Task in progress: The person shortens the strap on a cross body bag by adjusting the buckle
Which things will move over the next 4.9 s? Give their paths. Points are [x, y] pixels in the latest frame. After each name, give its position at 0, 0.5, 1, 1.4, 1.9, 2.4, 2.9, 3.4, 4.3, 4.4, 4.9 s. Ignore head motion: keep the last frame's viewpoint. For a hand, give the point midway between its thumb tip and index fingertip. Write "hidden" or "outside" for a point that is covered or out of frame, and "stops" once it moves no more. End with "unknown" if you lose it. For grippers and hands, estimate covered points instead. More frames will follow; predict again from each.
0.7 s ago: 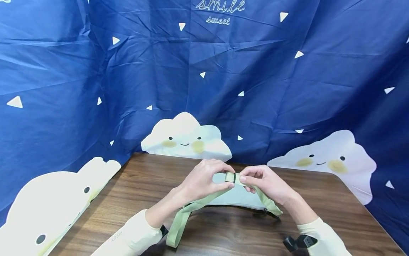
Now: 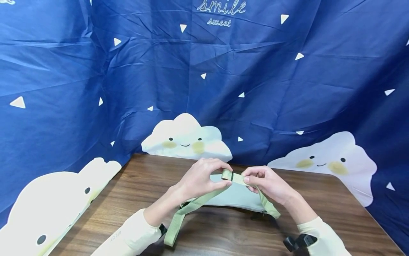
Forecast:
left hand: [236, 178] [237, 181] [237, 181] [239, 182] [240, 179] [236, 179] [222, 176] [230, 174] [238, 177] stops
right hand: [248, 181] [245, 182] [245, 182] [241, 183] [246, 179] [251, 175] [270, 169] [263, 168] [246, 181] stops

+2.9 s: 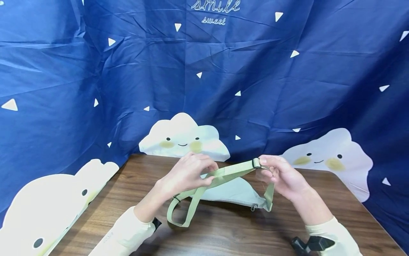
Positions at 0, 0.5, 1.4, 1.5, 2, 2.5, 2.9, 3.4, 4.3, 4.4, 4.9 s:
light green crossbody bag: [229, 191] [230, 191] [227, 195] [227, 195] [226, 195] [225, 194] [224, 195] [223, 194] [221, 192] stops
left hand: [219, 175] [226, 173] [234, 176] stops
right hand: [266, 167] [259, 166] [243, 179] stops

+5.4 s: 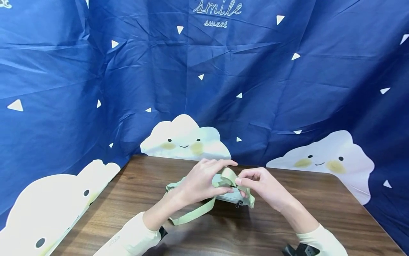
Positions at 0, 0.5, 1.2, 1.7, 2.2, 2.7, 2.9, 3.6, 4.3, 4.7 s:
light green crossbody bag: [220, 195] [221, 192] [222, 187] [221, 194] [221, 191] [221, 192] [221, 192] [217, 190] [216, 187] [214, 186]
left hand: [239, 179] [233, 183] [223, 180] [239, 178] [235, 178] [236, 180] [237, 181] [236, 176] [240, 180] [238, 180]
right hand: [241, 185] [252, 179] [265, 169] [247, 181] [247, 182] [243, 181] [241, 181] [242, 179] [240, 183] [245, 179]

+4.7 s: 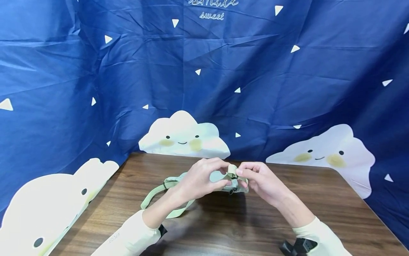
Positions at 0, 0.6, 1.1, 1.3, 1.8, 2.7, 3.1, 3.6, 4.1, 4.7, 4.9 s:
light green crossbody bag: [212, 183] [215, 186] [214, 183] [212, 182] [212, 181] [210, 179] [209, 177] [210, 179] [209, 176] stops
right hand: [243, 177] [254, 169] [240, 179] [240, 177] [239, 177] [237, 176] [239, 174] [237, 177] [238, 174] stops

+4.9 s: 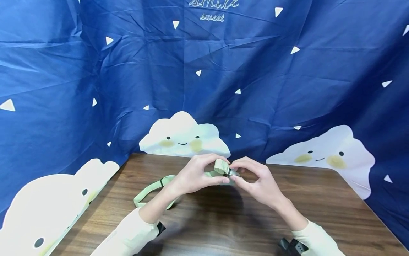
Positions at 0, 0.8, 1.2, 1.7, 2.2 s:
light green crossbody bag: [208, 176] [235, 191] [239, 189] [273, 179] [276, 176]
left hand: [233, 173] [223, 173] [249, 164] [244, 159] [225, 162]
right hand: [235, 173] [262, 159] [259, 147] [288, 111] [310, 109]

